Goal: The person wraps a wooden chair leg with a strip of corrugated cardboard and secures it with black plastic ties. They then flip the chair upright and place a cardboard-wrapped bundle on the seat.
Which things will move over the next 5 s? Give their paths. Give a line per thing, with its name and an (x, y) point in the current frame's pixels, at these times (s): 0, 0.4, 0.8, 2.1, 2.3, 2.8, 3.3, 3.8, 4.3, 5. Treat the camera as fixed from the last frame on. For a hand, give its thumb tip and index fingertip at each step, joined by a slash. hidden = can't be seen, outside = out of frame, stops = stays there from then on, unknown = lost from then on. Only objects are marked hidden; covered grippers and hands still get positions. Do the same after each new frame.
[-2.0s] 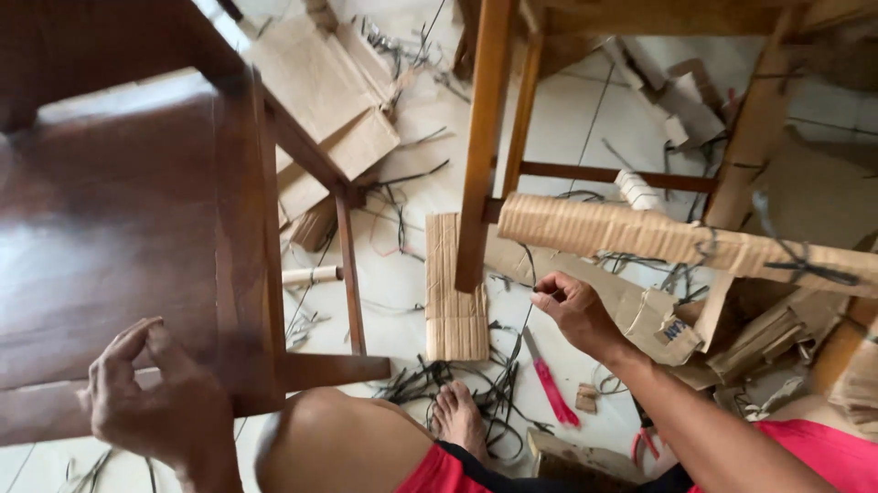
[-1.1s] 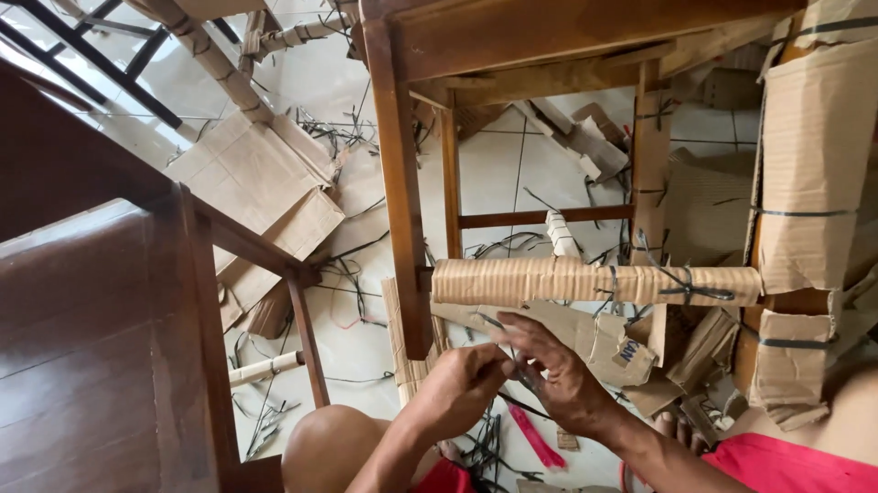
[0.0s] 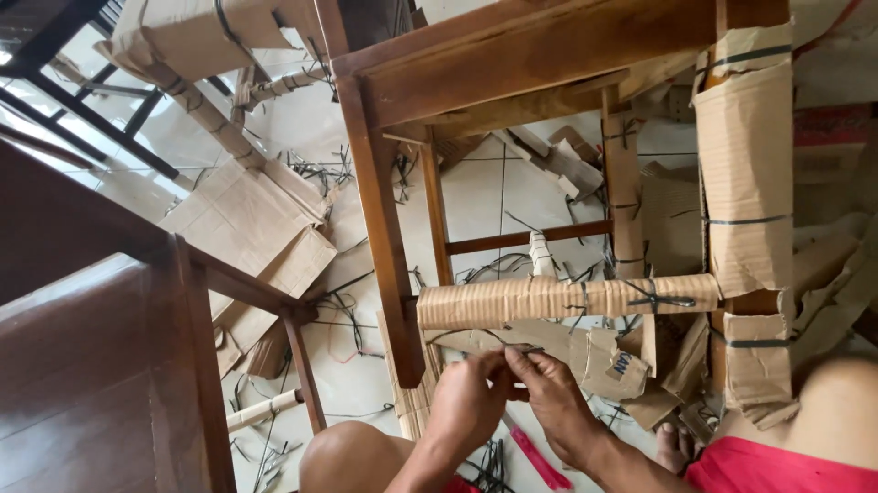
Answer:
black plastic tie: (491, 337) (507, 335) (470, 365) (462, 273) (457, 276) (466, 262) (469, 260) (465, 275) (468, 288) (465, 286)
left hand: (509, 363)/(520, 368) (471, 313)/(474, 289) (468, 325)/(471, 273) (460, 288)/(462, 293) (459, 287)/(457, 294) (466, 290)/(456, 294) (467, 284)/(459, 291) (464, 284)/(462, 294) (477, 296)/(467, 292) (473, 310)/(473, 301)
right hand: (509, 352)/(489, 360) (523, 346)/(501, 353) (477, 324)/(486, 325) (477, 255)/(477, 271) (460, 255)/(467, 266) (489, 342)/(477, 340) (465, 279)/(484, 233) (478, 323)/(474, 323) (476, 322)/(472, 331) (467, 285)/(474, 288)

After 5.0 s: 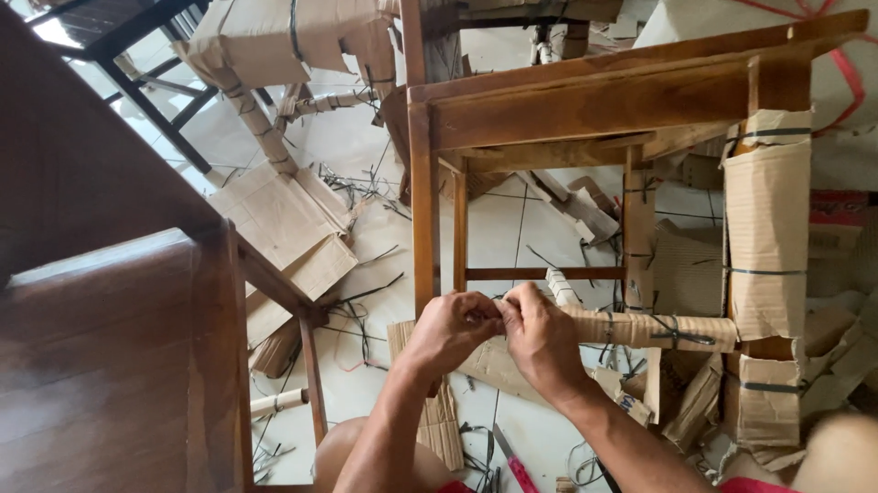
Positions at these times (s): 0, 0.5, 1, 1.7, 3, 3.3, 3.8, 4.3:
black plastic tie: (498, 304) (493, 307) (489, 310) (487, 312) (494, 332) (496, 338) (493, 329) (489, 332)
left hand: (505, 326)/(503, 319) (491, 318)/(495, 323) (482, 321)/(483, 332) (468, 313)/(472, 289) (474, 302)/(480, 309) (492, 319)/(492, 324) (483, 293)/(487, 291) (468, 297)/(469, 307)
right hand: (500, 303)/(505, 307) (489, 331)/(498, 302) (488, 329)/(496, 322) (492, 333)/(487, 323) (503, 365)/(503, 369) (507, 360)/(505, 366) (506, 367)/(488, 359) (512, 383)/(499, 368)

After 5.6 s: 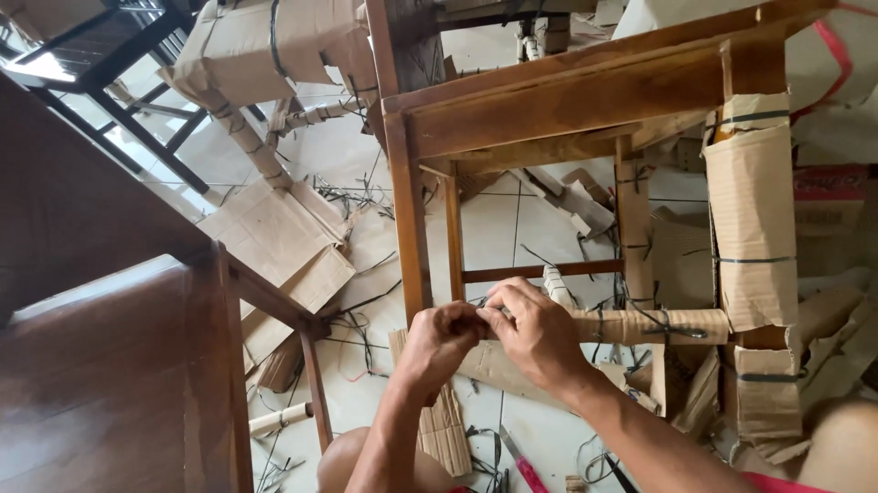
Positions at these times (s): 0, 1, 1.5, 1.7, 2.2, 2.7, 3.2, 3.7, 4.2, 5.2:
black plastic tie: (479, 310) (474, 313) (478, 320) (478, 321) (480, 329) stops
left hand: (486, 323)/(493, 316) (471, 319)/(465, 304) (471, 328)/(457, 295) (472, 327)/(466, 296) (474, 331)/(473, 331) (479, 328)/(477, 331) (471, 327)/(471, 333) (467, 328)/(466, 333) (465, 331)/(461, 337) (461, 331)/(459, 337)
right hand: (484, 311)/(490, 312) (485, 331)/(478, 314) (489, 326)/(481, 317) (496, 325)/(485, 317) (487, 319)/(485, 323) (484, 322)/(483, 322) (488, 339)/(494, 335) (492, 344)/(499, 344) (491, 348)/(501, 350) (498, 353)/(507, 362)

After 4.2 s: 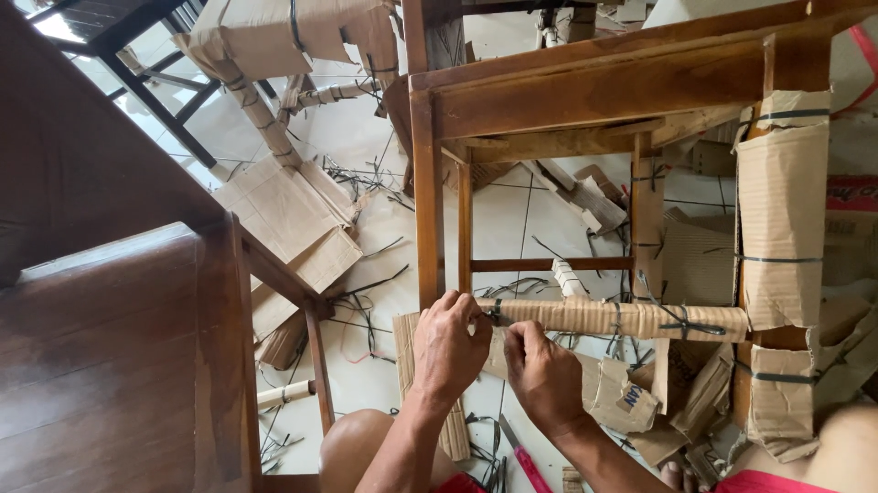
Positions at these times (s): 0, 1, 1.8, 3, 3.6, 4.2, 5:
honey-brown wooden chair: (576, 134) (576, 134) (576, 134) (588, 109) (588, 116) (592, 186) (519, 205)
black plastic tie: (495, 314) (496, 314) (482, 371) stops
left hand: (477, 317)/(473, 324) (473, 318)/(471, 323) (445, 294)/(426, 280) (457, 235)/(441, 239) (445, 252)/(446, 255) (419, 273)/(445, 284) (366, 277)/(385, 292)
right hand: (503, 336)/(512, 338) (509, 342)/(517, 351) (534, 371)/(535, 379) (750, 279)/(769, 300) (750, 288)/(760, 275) (776, 388)/(775, 368) (725, 397)/(748, 367)

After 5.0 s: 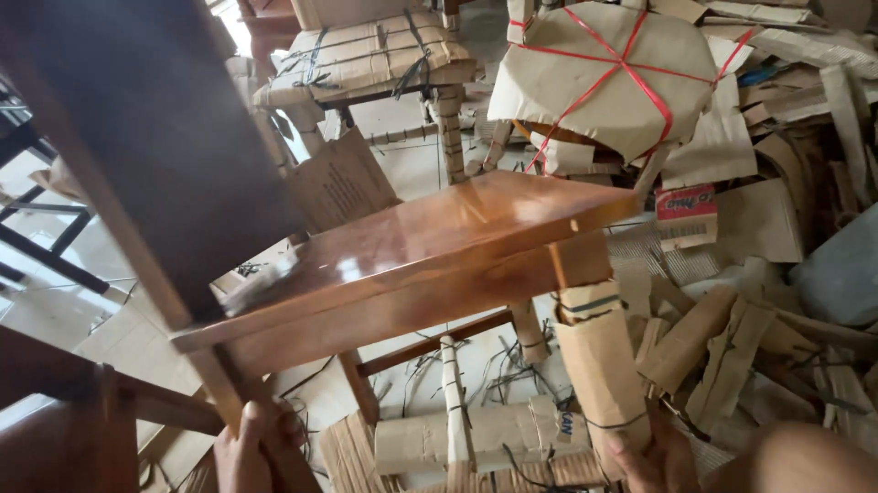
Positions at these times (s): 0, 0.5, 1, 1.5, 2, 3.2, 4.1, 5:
honey-brown wooden chair: (405, 288) (382, 275) (395, 244) (367, 223) (359, 225) (375, 199) (372, 210) (347, 238)
left hand: (261, 399)/(288, 407) (292, 414)/(294, 422) (317, 403)/(313, 397) (288, 374)/(290, 380) (234, 361)/(282, 357) (269, 331)/(297, 354) (298, 397)/(268, 402) (259, 386)/(225, 381)
right hand: (631, 424)/(646, 386) (626, 371)/(613, 347) (644, 342)/(638, 327) (594, 300)/(614, 330) (585, 295)/(591, 312) (617, 308)/(648, 343) (609, 278)/(607, 302) (567, 314)/(568, 328)

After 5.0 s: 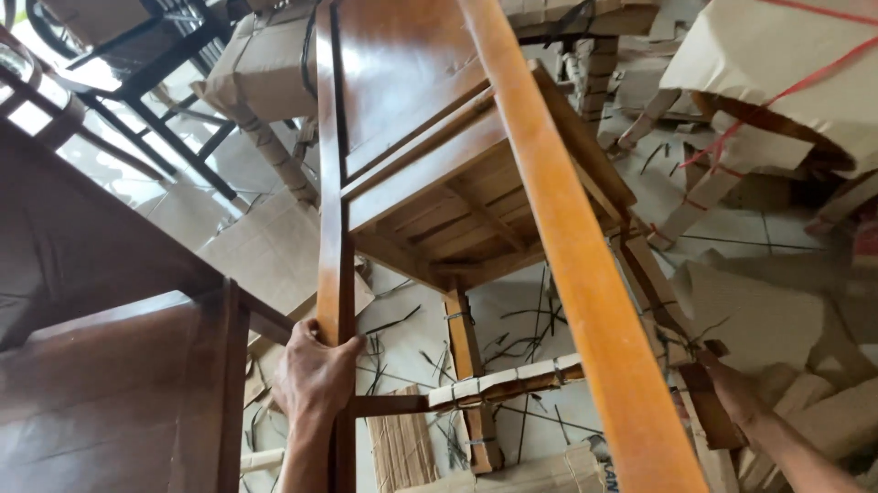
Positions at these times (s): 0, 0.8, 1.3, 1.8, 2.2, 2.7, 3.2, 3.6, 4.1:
honey-brown wooden chair: (466, 205) (483, 203) (519, 217) (518, 242) (517, 230) (521, 226) (516, 237) stops
long cardboard piece with blue lettering: (528, 478) (528, 478) (528, 478) (528, 478) outside outside hidden outside outside
left hand: (359, 342)/(328, 326) (385, 321)/(347, 306) (425, 309)/(386, 284) (421, 311)/(383, 295) (414, 318)/(381, 301) (420, 339)/(387, 306) (492, 414)/(495, 420) (373, 334)/(381, 339) (345, 341)/(353, 334)
right hand: (700, 346)/(692, 359) (660, 362)/(655, 377) (665, 424)/(666, 425) (599, 469)/(603, 457) (552, 463)/(560, 464) (533, 475)/(531, 472) (571, 409)/(584, 387) (519, 488)/(499, 395) (520, 375)/(506, 353)

